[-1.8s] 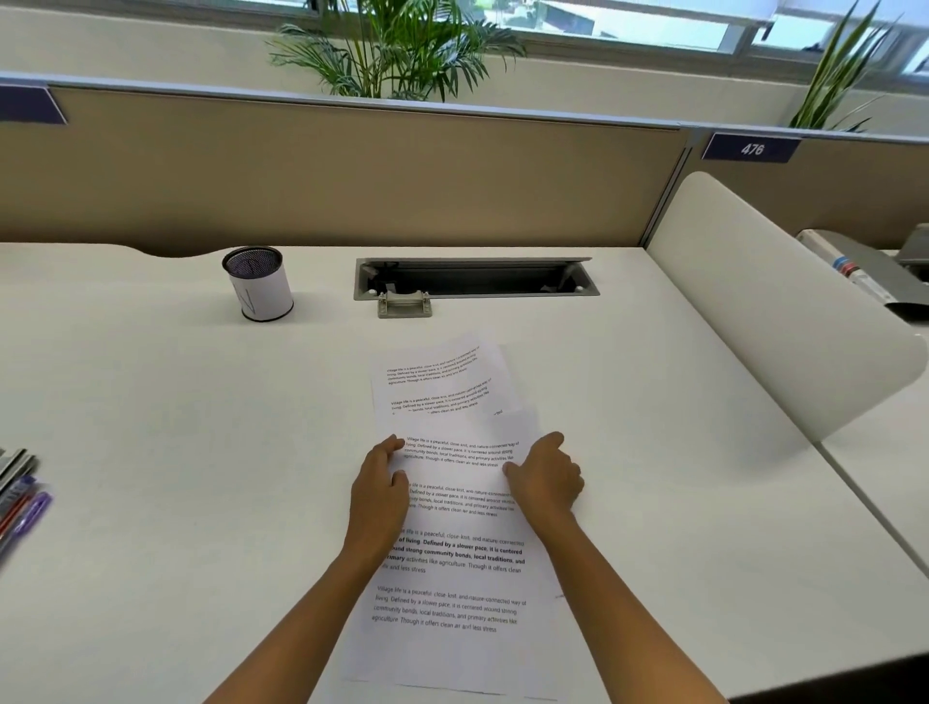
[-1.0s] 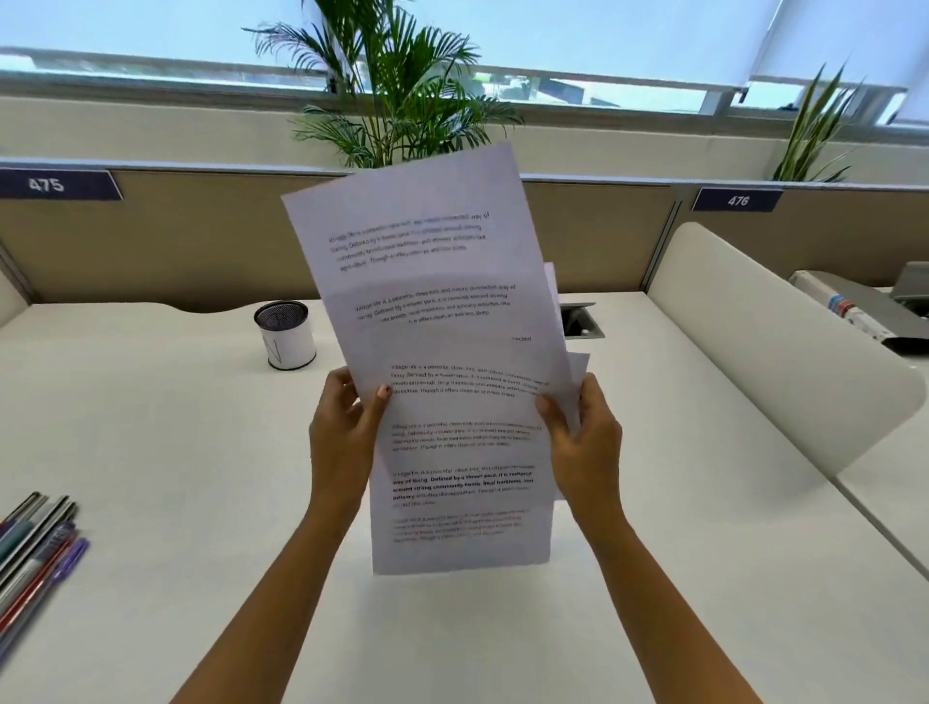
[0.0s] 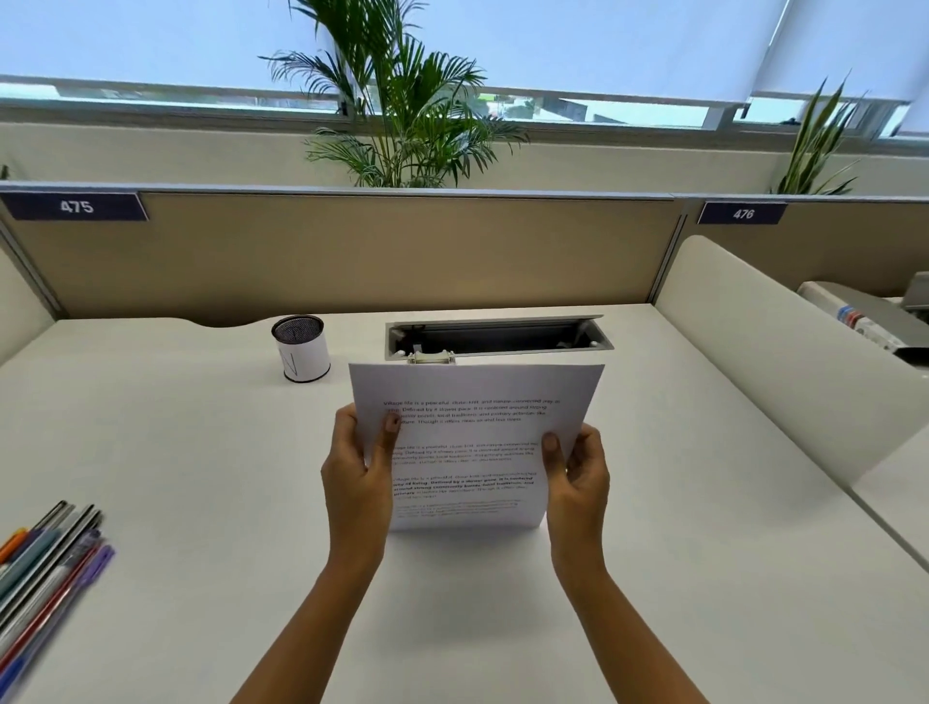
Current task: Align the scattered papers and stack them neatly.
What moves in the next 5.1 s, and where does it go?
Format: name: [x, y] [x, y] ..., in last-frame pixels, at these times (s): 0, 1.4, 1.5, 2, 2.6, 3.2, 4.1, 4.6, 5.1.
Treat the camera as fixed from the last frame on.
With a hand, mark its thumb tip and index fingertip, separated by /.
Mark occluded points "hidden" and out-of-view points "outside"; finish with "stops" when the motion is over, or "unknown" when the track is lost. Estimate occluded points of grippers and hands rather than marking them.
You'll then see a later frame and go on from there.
stack of printed white papers: [470, 446] [451, 453] [434, 440] [431, 399] [452, 434] [451, 461] [442, 392] [447, 409] [448, 435]
left hand: [388, 417]/[382, 413] [363, 444]/[372, 452] [344, 430]/[354, 438] [274, 416]/[312, 406] [331, 431]/[336, 434] [336, 479]/[341, 488] [362, 388]/[372, 384] [364, 407]/[373, 406] [365, 448]/[371, 442]
right hand: [548, 436]/[553, 431] [546, 471]/[548, 460] [544, 481]/[558, 463] [530, 459]/[525, 449] [565, 444]/[559, 429] [552, 484]/[545, 470] [548, 338]/[584, 295] [536, 415]/[528, 415] [526, 452]/[520, 456]

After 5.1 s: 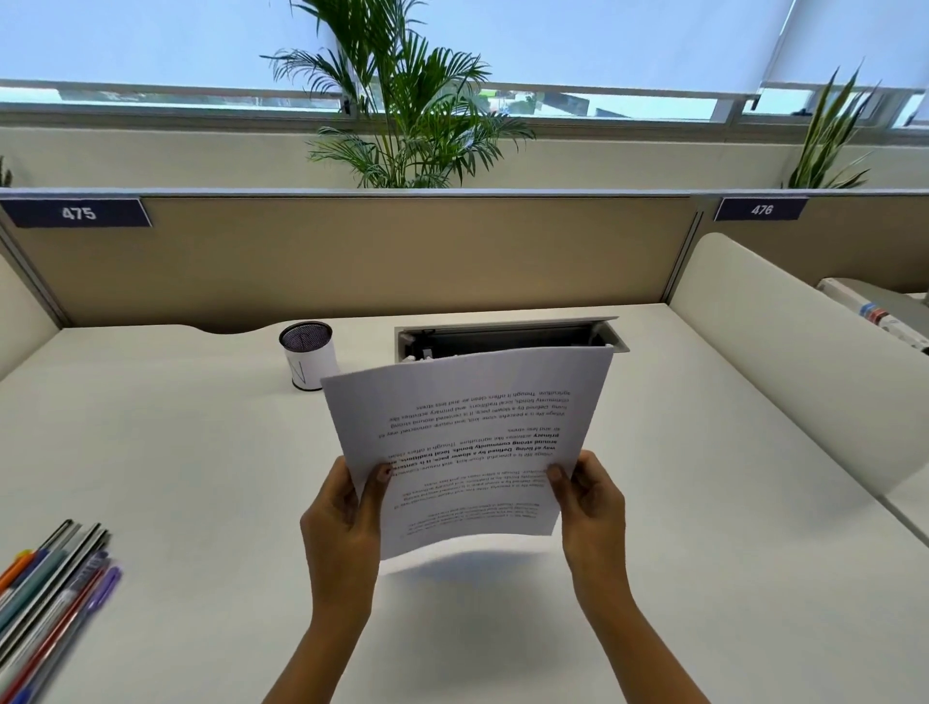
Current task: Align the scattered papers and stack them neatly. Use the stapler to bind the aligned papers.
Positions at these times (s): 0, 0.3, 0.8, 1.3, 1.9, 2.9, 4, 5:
stack of printed white papers: [469, 453] [462, 458] [480, 449] [478, 484] [478, 477] [461, 424] [564, 420] [545, 461]
gray metal hole punch (stapler): [443, 367] [443, 367] [443, 367] [443, 367] [443, 367] hidden [452, 355] [435, 464]
left hand: [383, 469]/[389, 464] [382, 490]/[386, 487] [355, 441]/[337, 394] [384, 492]/[376, 481] [382, 507]/[377, 490] [405, 482]/[404, 478] [449, 361]/[442, 370] [407, 483]/[409, 494]
right hand: [550, 469]/[544, 473] [541, 481]/[532, 482] [523, 419]/[525, 409] [499, 442]/[496, 431] [495, 449]/[494, 433] [533, 458]/[538, 448] [615, 435]/[604, 424] [604, 478]/[593, 463]

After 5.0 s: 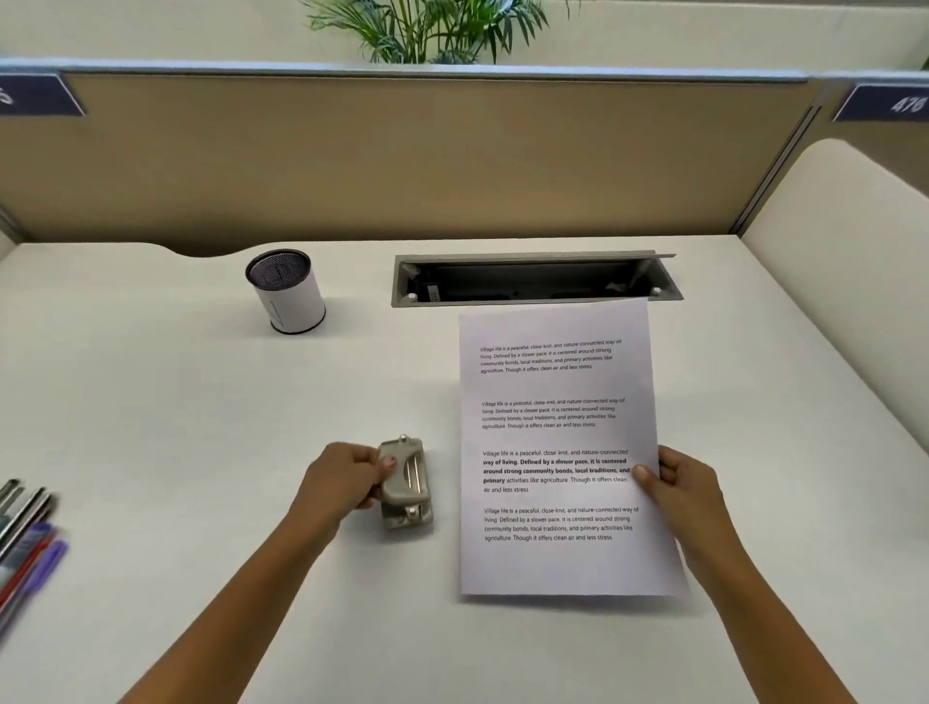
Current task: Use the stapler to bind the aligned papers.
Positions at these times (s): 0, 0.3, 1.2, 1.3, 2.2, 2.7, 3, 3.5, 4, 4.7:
stack of printed white papers: [560, 447] [542, 505] [495, 552] [494, 553] stops
gray metal hole punch (stapler): [404, 482] [383, 566] [380, 572] [382, 572] hidden hidden hidden hidden [389, 558] [387, 554]
left hand: [387, 467]/[386, 485] [374, 524]/[377, 541] [375, 522]/[378, 533] [376, 522]/[379, 533] [419, 485]/[388, 438] [415, 483]/[391, 442] [414, 482]/[382, 441] [436, 501]/[386, 447] [418, 499]/[377, 439] [412, 495]/[374, 441]
right hand: [634, 476]/[622, 459] [621, 520]/[606, 503] [580, 564]/[562, 549] [579, 565]/[561, 550] [576, 565]/[561, 555] [576, 570]/[564, 564] [576, 570]/[563, 552] stops

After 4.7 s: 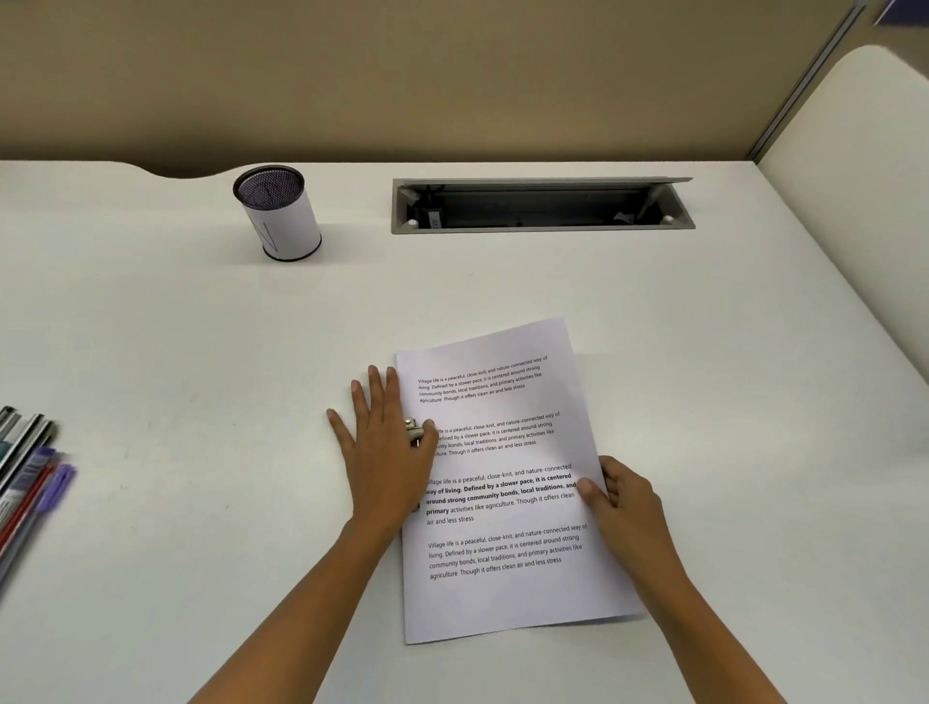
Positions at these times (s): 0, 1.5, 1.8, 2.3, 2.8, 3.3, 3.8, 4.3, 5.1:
stack of printed white papers: [502, 478] [501, 479] [505, 478] [578, 456] [642, 325] [629, 372] [627, 365] [659, 368] [624, 391]
left hand: [423, 418]/[383, 366] [423, 419]/[377, 367] [425, 404]/[388, 365] [417, 397]/[383, 359] [515, 354]/[529, 361] [513, 372]/[518, 379] [512, 387]/[518, 386] [482, 368]/[447, 303] [474, 405]/[470, 391]
right hand: [584, 483]/[571, 466] [585, 483]/[570, 470] [586, 486]/[573, 470] [666, 478]/[659, 458] [735, 388]/[730, 381] [714, 394]/[719, 387] [717, 392]/[713, 388] [754, 319]/[748, 316] [653, 366]/[654, 342]

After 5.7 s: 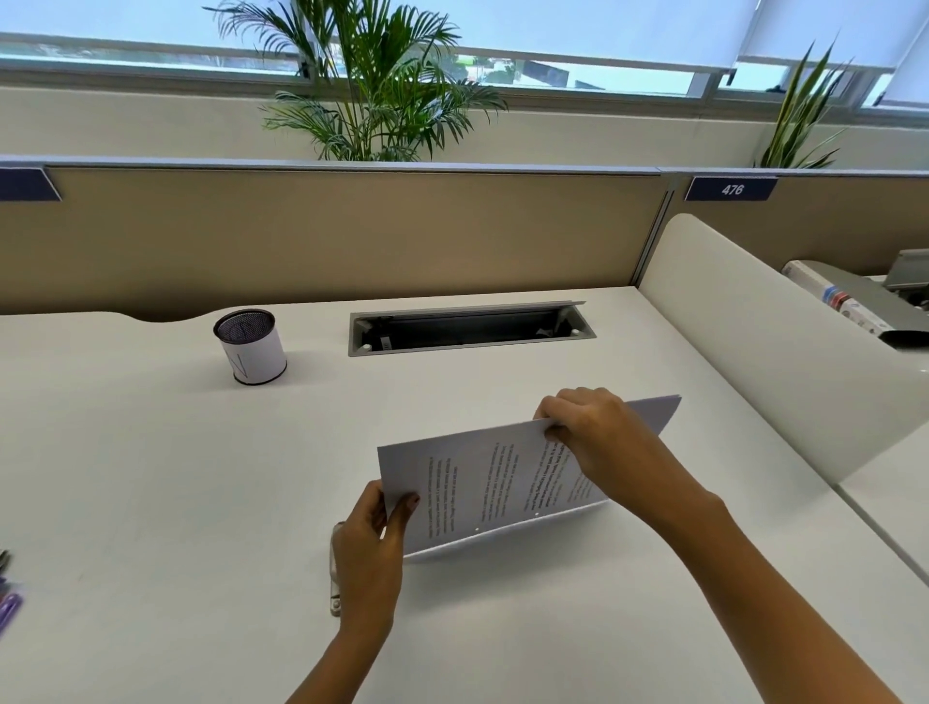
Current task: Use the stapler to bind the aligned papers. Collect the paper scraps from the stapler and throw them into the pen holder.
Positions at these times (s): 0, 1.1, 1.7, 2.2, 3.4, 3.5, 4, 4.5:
stack of printed white papers: [523, 473] [605, 348] [635, 401] stops
gray metal hole punch (stapler): [348, 569] [348, 569] [348, 569] [348, 569] [353, 565] [355, 563] [315, 572] [261, 607]
left hand: [410, 495]/[408, 489] [484, 451]/[464, 421] [497, 463]/[471, 431] [496, 463]/[472, 431] [346, 535]/[340, 552] [345, 537]/[344, 557] [286, 562]/[291, 568] [241, 580]/[242, 604]
right hand: [539, 440]/[538, 429] [674, 336]/[667, 331] [681, 390]/[694, 384] [690, 394]/[701, 384] [460, 543]/[475, 495] stops

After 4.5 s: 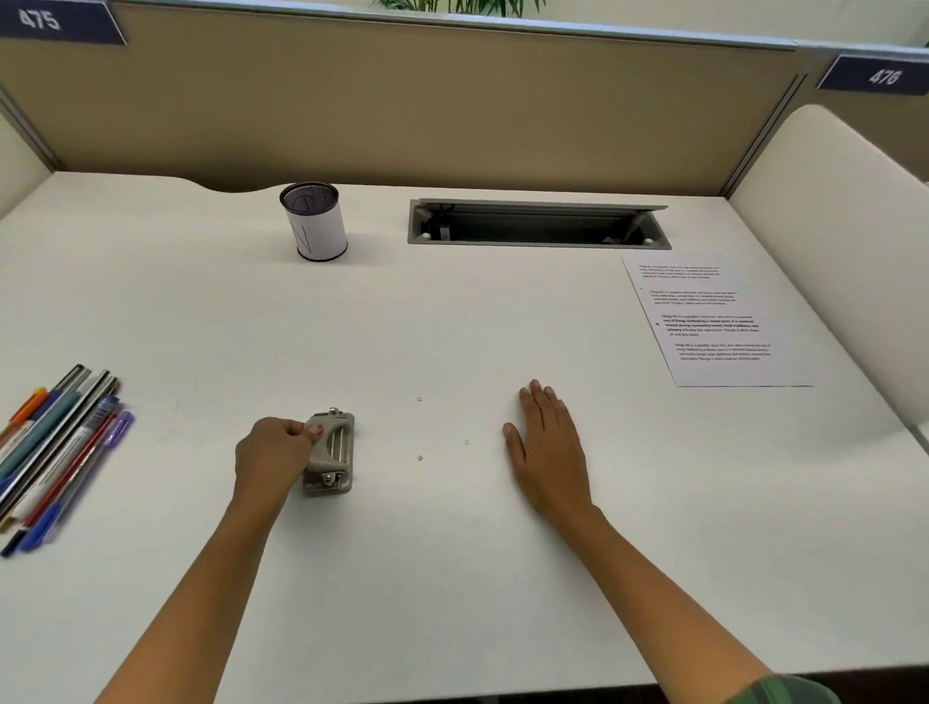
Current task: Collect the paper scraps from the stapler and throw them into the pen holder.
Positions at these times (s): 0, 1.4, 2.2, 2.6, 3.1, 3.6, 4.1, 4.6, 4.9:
left hand: [313, 426]/[314, 446] [398, 453]/[415, 449] [384, 442]/[393, 433] [372, 413]/[387, 426] [392, 414]/[395, 423] [381, 437]/[406, 450] [394, 429]/[416, 451] [405, 436]/[410, 446] [417, 399]/[409, 393]
right hand: [513, 426]/[530, 388] [483, 429]/[480, 437] [496, 438]/[487, 434] [474, 436]/[472, 439] [480, 440]/[479, 448] [486, 442]/[480, 441] [485, 439]/[484, 449] [498, 445]/[498, 441] [484, 440]/[478, 443]

